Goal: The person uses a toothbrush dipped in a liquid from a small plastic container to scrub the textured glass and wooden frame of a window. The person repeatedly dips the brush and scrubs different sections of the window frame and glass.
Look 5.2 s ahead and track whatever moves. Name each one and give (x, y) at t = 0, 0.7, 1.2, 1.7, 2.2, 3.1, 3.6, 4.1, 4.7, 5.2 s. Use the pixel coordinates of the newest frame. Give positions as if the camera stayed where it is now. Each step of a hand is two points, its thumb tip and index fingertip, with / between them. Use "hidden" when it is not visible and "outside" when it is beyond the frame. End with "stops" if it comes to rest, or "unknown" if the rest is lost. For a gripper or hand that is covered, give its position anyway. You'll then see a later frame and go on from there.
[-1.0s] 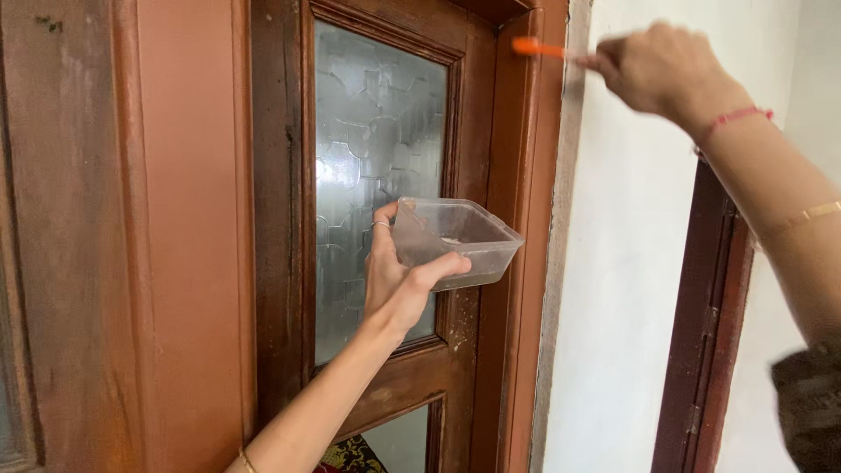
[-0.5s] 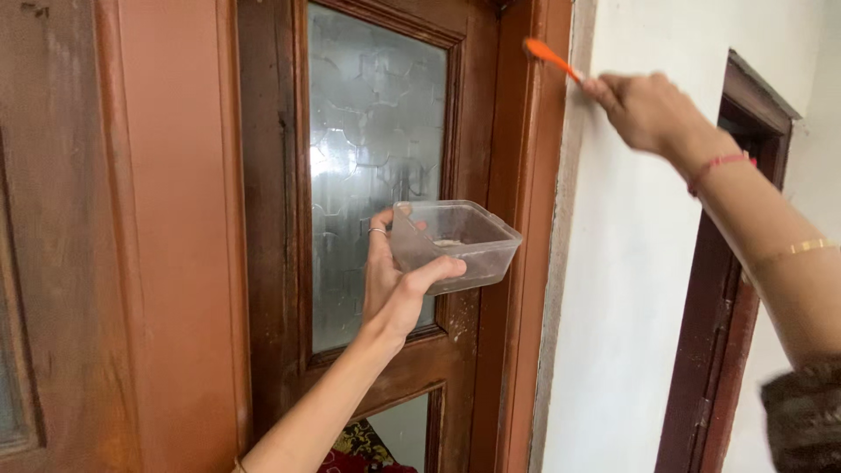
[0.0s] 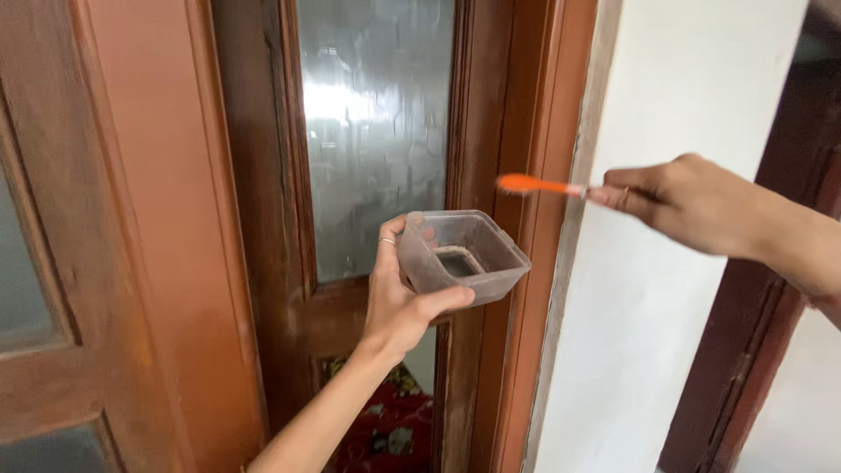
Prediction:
clear plastic container: (461, 258) (492, 332) (472, 333) (458, 327) (462, 326) (478, 322) (500, 316) (499, 298) (488, 308) (491, 408)
orange toothbrush: (568, 189) (550, 274) (542, 245) (535, 277) (539, 252) (566, 259) (570, 229) (576, 162) (586, 208) (531, 391)
left hand: (469, 295)/(418, 217) (510, 377)/(441, 301) (493, 374)/(417, 311) (479, 371)/(405, 306) (480, 369)/(407, 304) (496, 367)/(424, 299) (521, 359)/(445, 288) (519, 341)/(444, 272) (509, 356)/(434, 284) (515, 472)/(437, 377)
right hand: (589, 197)/(616, 214) (578, 287)/(575, 276) (585, 238)/(610, 250) (568, 253)/(593, 262) (570, 243)/(578, 233) (608, 251)/(591, 242) (615, 233)/(609, 228) (608, 183)/(617, 184) (622, 210)/(625, 207) (567, 395)/(571, 378)

